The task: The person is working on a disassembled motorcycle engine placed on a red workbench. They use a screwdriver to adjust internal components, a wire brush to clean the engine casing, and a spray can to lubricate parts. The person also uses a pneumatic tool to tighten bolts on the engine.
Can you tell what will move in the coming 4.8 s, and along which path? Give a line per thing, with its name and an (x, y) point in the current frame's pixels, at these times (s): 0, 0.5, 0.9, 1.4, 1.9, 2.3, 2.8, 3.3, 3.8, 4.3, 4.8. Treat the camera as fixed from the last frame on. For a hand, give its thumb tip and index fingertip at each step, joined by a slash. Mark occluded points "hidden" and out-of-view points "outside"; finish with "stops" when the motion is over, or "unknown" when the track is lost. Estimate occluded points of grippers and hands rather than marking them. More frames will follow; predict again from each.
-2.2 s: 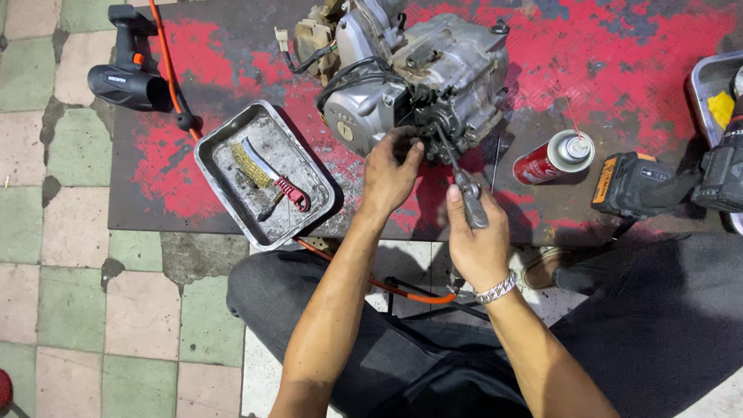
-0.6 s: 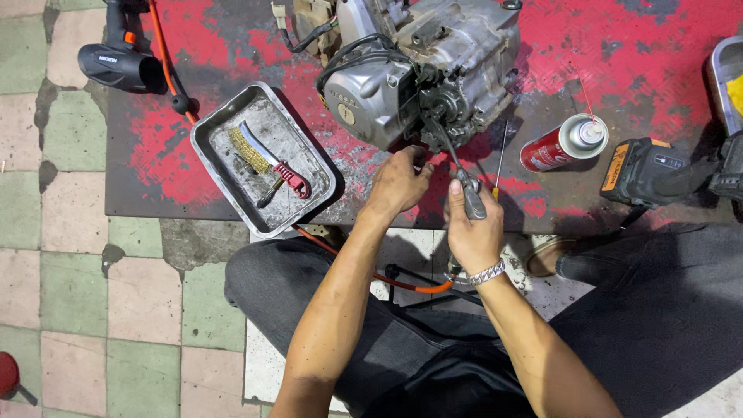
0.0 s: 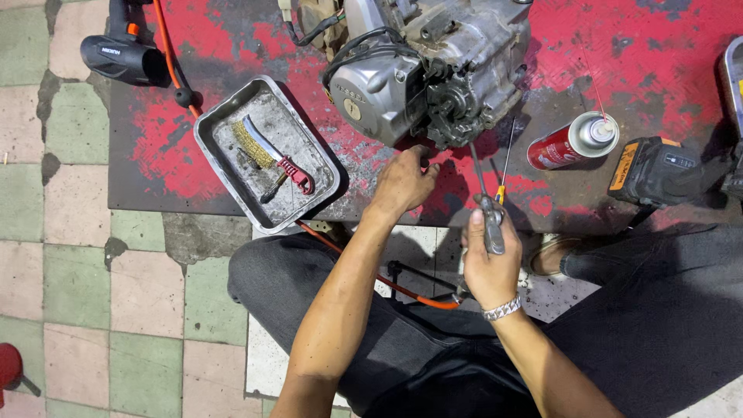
grey air blow gun with orange hose: (488, 211) (497, 201) (488, 208) (490, 229) (466, 159) (462, 158) (458, 151) stops
red-handled brass wire brush: (275, 156) (275, 156) (275, 156) (275, 156) (275, 156) (275, 156) (275, 156) (275, 156) (275, 156) (268, 151) (408, 116)
left hand: (436, 168)/(426, 151) (439, 169)/(428, 152) (439, 186)/(429, 174) (473, 278)/(461, 272) (459, 202)/(446, 186) (464, 203)/(453, 185) (481, 204)/(463, 204) (471, 210)/(476, 203) (398, 194)/(388, 194) (284, 174)/(253, 169) (345, 175)/(323, 166)
right hand: (474, 210)/(470, 213) (482, 201)/(480, 207) (475, 212)/(468, 215) (504, 207)/(491, 202) (488, 203)/(504, 199) (487, 202)/(498, 205) (517, 196)/(529, 186) (499, 203)/(499, 196) (471, 216)/(469, 209) (434, 224)/(435, 218) (426, 212)/(419, 206)

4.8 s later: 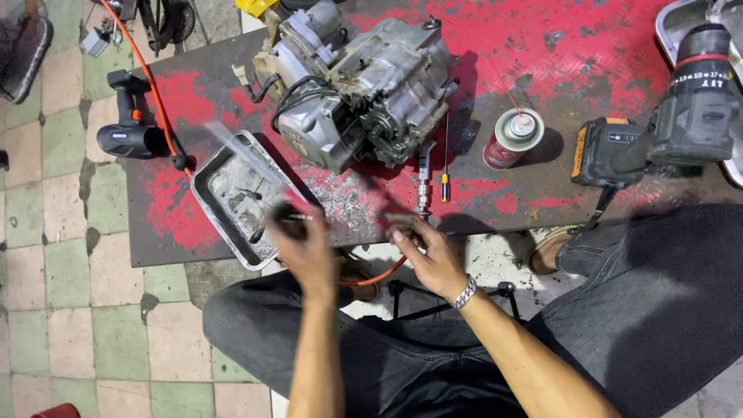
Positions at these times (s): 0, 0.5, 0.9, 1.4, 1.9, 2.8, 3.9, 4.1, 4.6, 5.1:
red-handled brass wire brush: (267, 174) (455, 173) (465, 144) (457, 85) (469, 148) (456, 136) (459, 158) (466, 106) (467, 104) (446, 87)
left hand: (314, 215)/(295, 210) (398, 150)/(396, 114) (398, 139)/(403, 109) (397, 148)/(401, 115) (399, 141)/(405, 109) (398, 151)/(404, 117) (401, 146)/(407, 110) (397, 145)/(407, 110) (389, 149)/(403, 110) (390, 153)/(407, 113)
right hand: (397, 236)/(394, 231) (446, 210)/(438, 219) (450, 195)/(451, 196) (445, 133)/(450, 140) (450, 201)/(446, 209) (440, 163)/(429, 174) (445, 191)/(439, 205) (451, 124)/(446, 141) (448, 136)/(442, 156) (439, 127)/(444, 136)

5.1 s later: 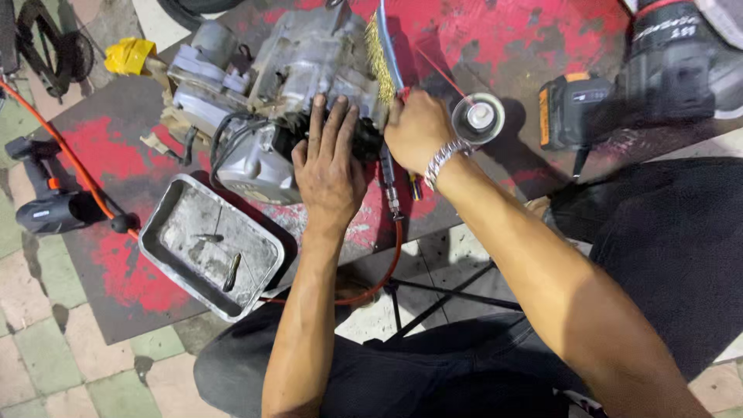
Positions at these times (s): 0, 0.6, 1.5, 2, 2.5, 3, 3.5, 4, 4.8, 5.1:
red-handled brass wire brush: (389, 67) (417, 62) (455, 139) (364, 242) (322, 204) (310, 199) stops
yellow-handled thin screwdriver: (414, 186) (414, 186) (414, 186) (414, 186) (414, 186) (447, 181) (305, 245) (260, 201) (262, 197) (267, 189)
silver motorcycle engine: (284, 98) (295, 95) (329, 97) (337, 96) stops
left hand: (347, 152)/(354, 104) (334, 171)/(288, 146) (297, 174)/(235, 142) (385, 257)/(382, 268) (339, 212)/(343, 215) (378, 219)/(363, 213) (321, 250)/(320, 239) (299, 233)/(287, 211) (297, 226)/(291, 208) (302, 220)/(296, 204)
right hand: (396, 108)/(404, 115) (412, 97)/(427, 99) (457, 173)/(455, 186) (391, 247)/(390, 263) (465, 183)/(472, 176) (446, 175)/(460, 166) (385, 233)/(384, 212) (395, 183)/(387, 152) stops

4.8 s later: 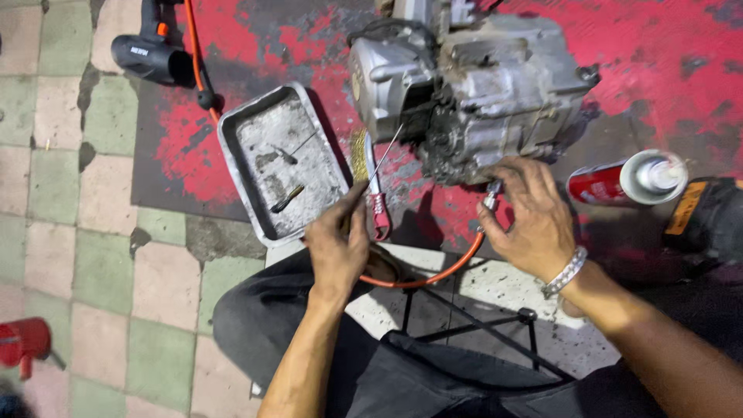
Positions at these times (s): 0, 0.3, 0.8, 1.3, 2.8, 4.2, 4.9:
yellow-handled thin screwdriver: (378, 165) (385, 156) (381, 158) (385, 159) (381, 164) (396, 158) (411, 165)
left hand: (363, 199)/(364, 177) (367, 194)/(367, 175) (364, 198)/(363, 176) (365, 201)/(368, 177) (365, 200)/(367, 178) (383, 192)/(385, 167) (403, 194)/(403, 172)

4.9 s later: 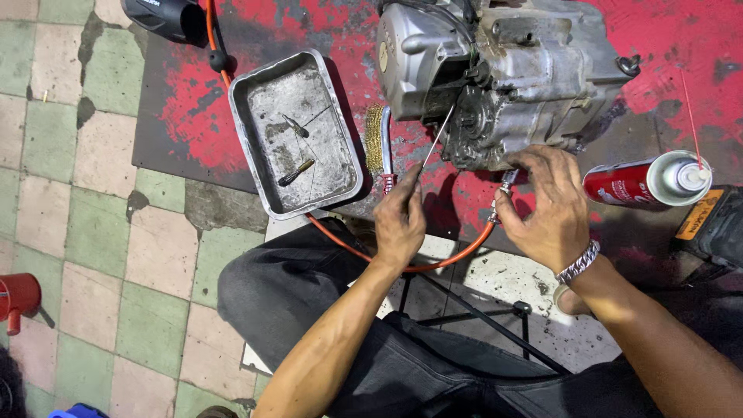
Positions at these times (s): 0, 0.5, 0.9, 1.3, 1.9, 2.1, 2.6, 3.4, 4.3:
yellow-handled thin screwdriver: (428, 157) (438, 157) (415, 136) (414, 116) (420, 131) (428, 123) (447, 146) (498, 146) (454, 171)
left hand: (416, 186)/(418, 164) (430, 186)/(430, 179) (400, 176)/(402, 150) (391, 152)/(401, 128) (411, 179)/(413, 142) (413, 171)/(417, 133) (451, 167)/(439, 154) (486, 143)/(501, 157) (453, 155)/(467, 174)
right hand: (499, 192)/(513, 158) (498, 193)/(513, 162) (499, 190)/(512, 161) (500, 190)/(515, 161) (499, 192)/(512, 162) (498, 190)/(515, 159) (465, 218)/(461, 173) (514, 174)/(502, 150) (460, 195)/(459, 164)

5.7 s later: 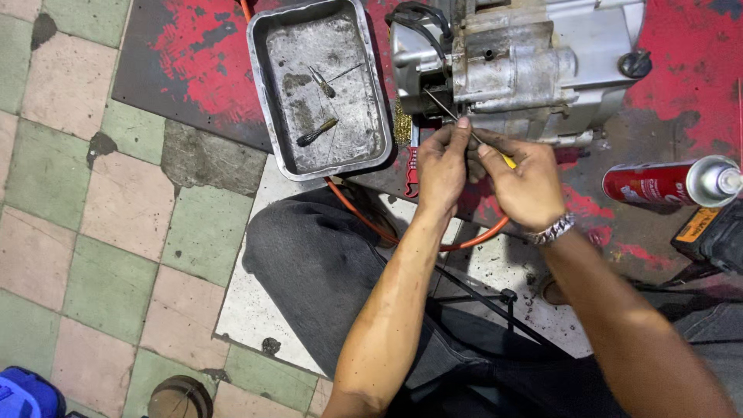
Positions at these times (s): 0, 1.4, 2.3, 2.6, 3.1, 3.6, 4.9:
yellow-handled thin screwdriver: (474, 135) (429, 135) (432, 119) (431, 117) (444, 138) (437, 127) (449, 154)
left hand: (464, 122)/(477, 140) (433, 133)/(433, 140) (436, 130)/(429, 119) (439, 131)/(434, 122) (442, 131)/(431, 124) (436, 123)/(428, 117) (447, 138)/(443, 139)
right hand: (483, 147)/(474, 129) (441, 175)/(440, 154) (447, 170)/(433, 167) (453, 169)/(435, 172) (458, 172)/(458, 174) (458, 174)/(463, 170) (450, 180)/(454, 170)

